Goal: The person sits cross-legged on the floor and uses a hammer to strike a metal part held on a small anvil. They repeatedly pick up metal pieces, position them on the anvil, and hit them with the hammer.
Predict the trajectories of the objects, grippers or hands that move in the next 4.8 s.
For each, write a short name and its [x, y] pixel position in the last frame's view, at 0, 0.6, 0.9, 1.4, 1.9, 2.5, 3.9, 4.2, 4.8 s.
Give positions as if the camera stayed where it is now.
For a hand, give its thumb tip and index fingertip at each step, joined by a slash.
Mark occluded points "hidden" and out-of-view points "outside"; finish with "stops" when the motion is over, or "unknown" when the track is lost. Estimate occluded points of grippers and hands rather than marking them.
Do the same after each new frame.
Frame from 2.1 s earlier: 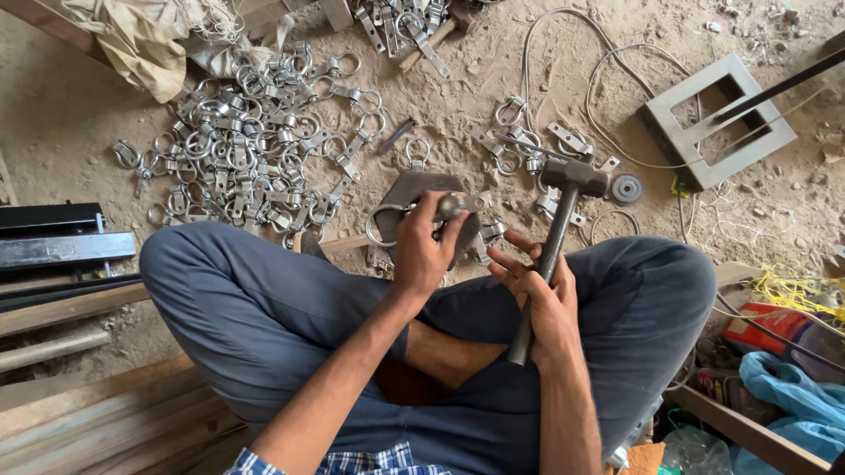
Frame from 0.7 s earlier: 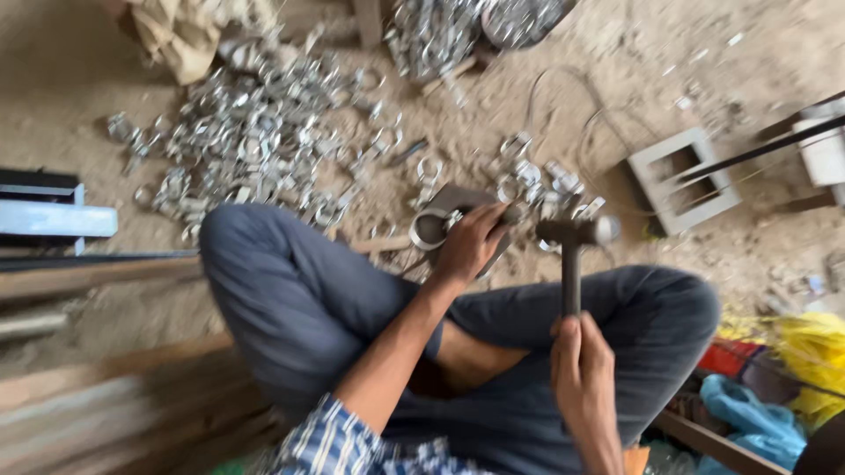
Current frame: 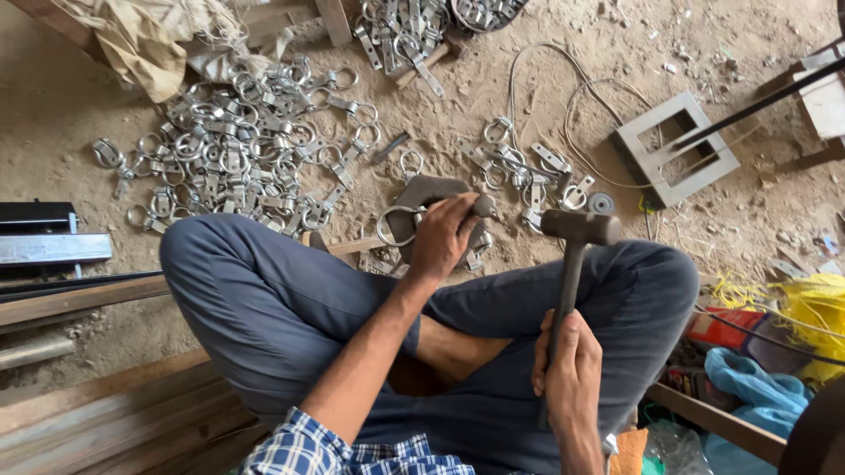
steel hammer: [573, 264] [783, 353] [544, 224] [570, 248] [571, 253] [572, 253] [654, 247] [565, 220] [565, 256]
steel punch: [477, 211] [486, 210] [472, 224] [461, 205] [449, 207] [460, 199] [499, 200] [497, 197] [507, 207]
metal ring with strap bracket: [413, 220] [420, 225] [421, 232] [418, 217] [416, 224] [424, 218] [427, 221] [430, 220] [436, 227]
left hand: [483, 215]/[480, 196] [489, 219]/[482, 201] [493, 220]/[486, 206] [476, 203]/[475, 189] [469, 209]/[471, 199] [480, 204]/[473, 195] [503, 210]/[498, 193] [503, 207]/[494, 189] [508, 218]/[502, 198]
right hand: [578, 315]/[544, 327] [652, 319]/[618, 322] [544, 276]/[538, 298] [571, 287]/[548, 307] [580, 293]/[552, 313] [581, 291]/[548, 312] [625, 283]/[597, 278] [553, 266]/[552, 279] [570, 285]/[581, 285]

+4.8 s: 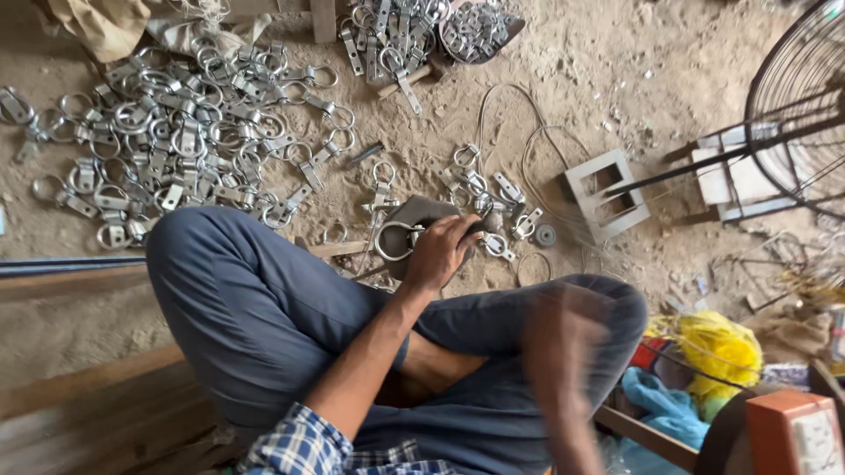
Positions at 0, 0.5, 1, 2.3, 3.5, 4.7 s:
steel hammer: [536, 275] [531, 298] [510, 294] [515, 292] [614, 282] [531, 316]
steel punch: [481, 226] [473, 218] [473, 226] [439, 228] [458, 243] [442, 222]
left hand: [480, 236]/[476, 216] [475, 230]/[469, 210] [474, 237]/[469, 217] [463, 236]/[458, 223] [465, 252]/[463, 230] [466, 232]/[461, 220]
right hand: [541, 302]/[548, 303] [528, 329]/[513, 343] [508, 325]/[497, 335] [516, 316]/[498, 330] [580, 332]/[561, 334] [534, 344]/[507, 355]

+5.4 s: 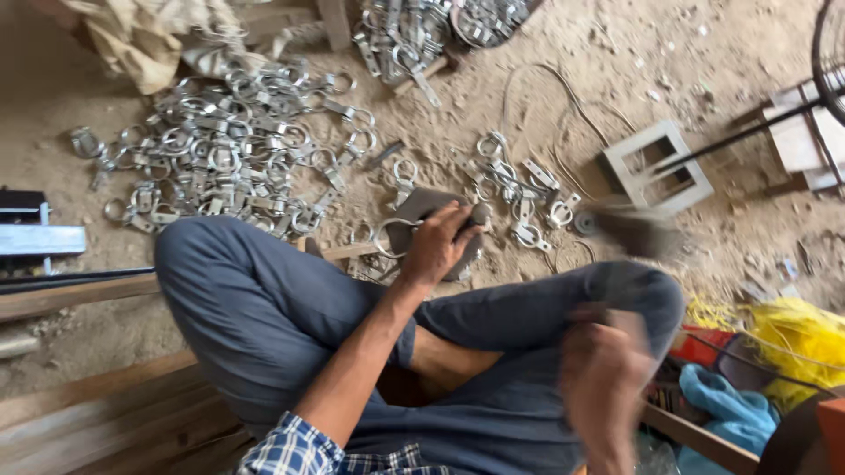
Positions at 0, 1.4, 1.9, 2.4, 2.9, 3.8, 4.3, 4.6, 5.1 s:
steel hammer: [627, 257] [576, 296] [551, 283] [517, 261] [666, 249] [593, 308] [530, 283] [532, 273] [592, 281]
steel punch: [473, 219] [447, 217] [472, 224] [476, 218] [462, 228] [478, 222] [471, 225] [477, 228] [443, 217]
left hand: [480, 228]/[472, 209] [469, 223]/[465, 211] [477, 232]/[471, 205] [483, 229]/[476, 206] [471, 237]/[466, 210] [487, 235]/[480, 209] [483, 234]/[475, 209] [480, 238]/[473, 216] [459, 222]/[458, 213]
right hand: [609, 327]/[579, 324] [586, 331]/[552, 342] [546, 326]/[535, 339] [517, 303]/[523, 314] [591, 316]/[595, 313] [579, 343]/[543, 336] [531, 318]/[516, 315] [517, 305]/[517, 302] [586, 308]/[566, 310]

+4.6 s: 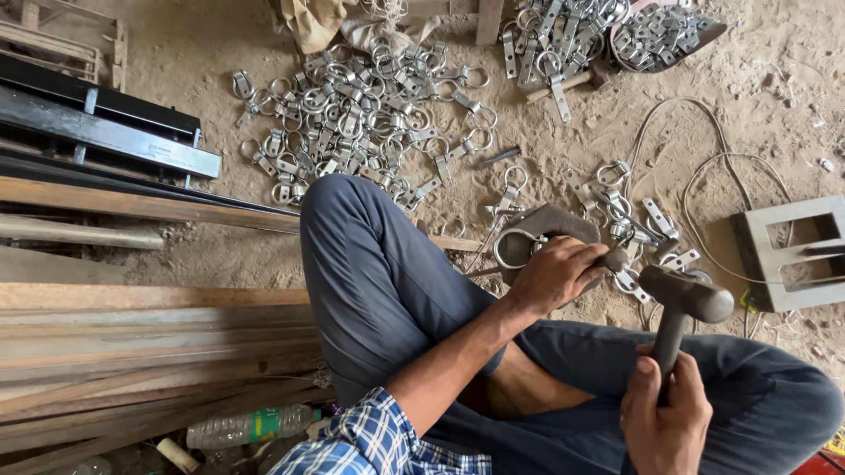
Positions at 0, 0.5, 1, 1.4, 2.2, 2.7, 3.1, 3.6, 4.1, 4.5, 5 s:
steel hammer: [671, 330] [734, 359] [740, 358] [740, 358] outside [720, 367] [722, 374] [720, 369] [716, 370] [698, 360] [675, 352]
steel punch: [606, 261] [573, 239] [585, 236] [588, 238] [600, 257] [612, 250] [602, 259] [588, 261] [594, 267] [605, 268] [605, 273]
left hand: [606, 273]/[606, 249] [591, 250]/[590, 241] [612, 260]/[609, 247] [610, 260]/[607, 248] [605, 278]/[612, 249] [610, 267]/[614, 245] [602, 275]/[602, 249] [596, 283]/[587, 267] [595, 281]/[601, 262] [603, 284]/[609, 255] [608, 287]/[617, 260]
right hand: [643, 356]/[640, 353] [720, 387]/[689, 380] [734, 380]/[694, 372] [733, 377]/[693, 371] [685, 369]/[687, 366] [707, 398]/[677, 403] [708, 392]/[678, 396] [706, 392]/[676, 393] [724, 397]/[680, 395] [696, 388]/[663, 393] [672, 388]/[647, 389]

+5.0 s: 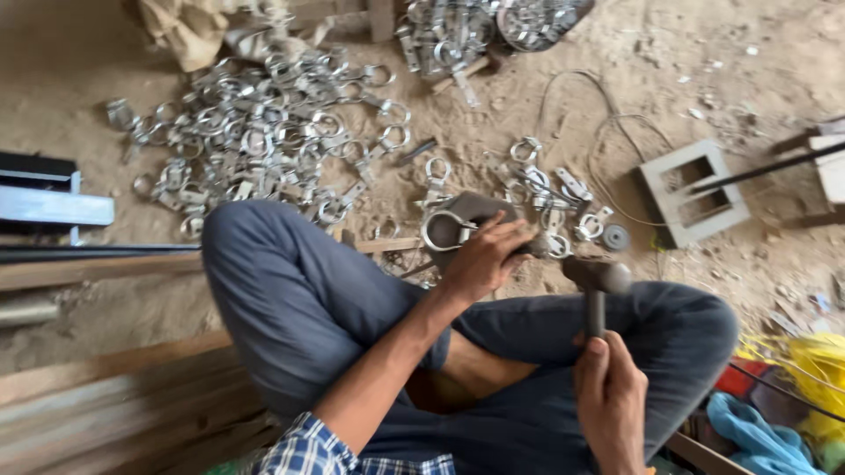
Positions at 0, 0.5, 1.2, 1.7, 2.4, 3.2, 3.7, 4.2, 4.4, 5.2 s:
steel hammer: [595, 307] [601, 290] [596, 259] [575, 234] [570, 244] [568, 239] [594, 271] [589, 263] [651, 282] [602, 299]
steel punch: [527, 248] [526, 247] [522, 233] [516, 242] [475, 212] [540, 236] [538, 235] [536, 235] [533, 233] [430, 151]
metal ring with strap bracket: [463, 231] [461, 231] [463, 226] [463, 229] [500, 239] [460, 231] [461, 234] [461, 234] [460, 234] [475, 242]
left hand: [531, 260]/[535, 233] [525, 255]/[528, 229] [529, 250]/[522, 227] [522, 249]/[525, 226] [507, 224]/[504, 216] [535, 247]/[534, 221] [529, 247]/[535, 223] [532, 246]/[533, 225] [529, 243]/[528, 222] [433, 163]/[426, 158]
right hand: [598, 341]/[579, 347] [605, 343]/[595, 344] [564, 288]/[574, 260] [551, 261]/[555, 243] [552, 261]/[552, 246] [544, 257]/[549, 246] [592, 300]/[583, 330] [654, 322]/[650, 327] [651, 308]/[622, 320] [583, 334]/[601, 330]

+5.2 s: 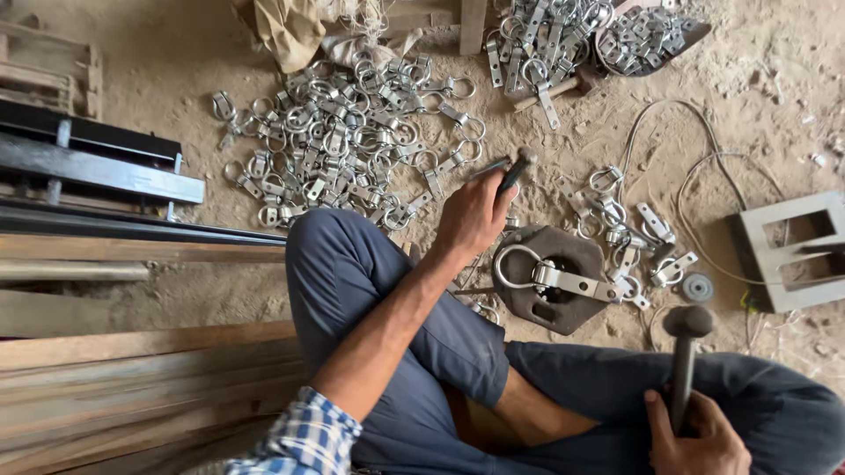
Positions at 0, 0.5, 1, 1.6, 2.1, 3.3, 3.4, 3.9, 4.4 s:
steel punch: [514, 174] [511, 173] [515, 179] [517, 183] [514, 185] [545, 251] [552, 282] [566, 290] [593, 310]
metal ring with strap bracket: [547, 276] [547, 276] [547, 276] [547, 276] [547, 276] [546, 275] [566, 283] [543, 273] [533, 273]
left hand: [516, 187]/[508, 180] [517, 186]/[506, 195] [518, 191]/[510, 199] [520, 194]/[509, 200] [519, 194]/[508, 199] [547, 255]/[567, 232] [568, 280]/[589, 262] [599, 301]/[601, 287] [600, 313]/[615, 293]
right hand: [654, 397]/[676, 397] [665, 393]/[685, 399] [663, 389]/[685, 396] [659, 389]/[677, 397] [656, 391]/[676, 397] [644, 392]/[666, 396] [645, 390]/[665, 394] [656, 393]/[675, 394] [684, 397]/[661, 401]

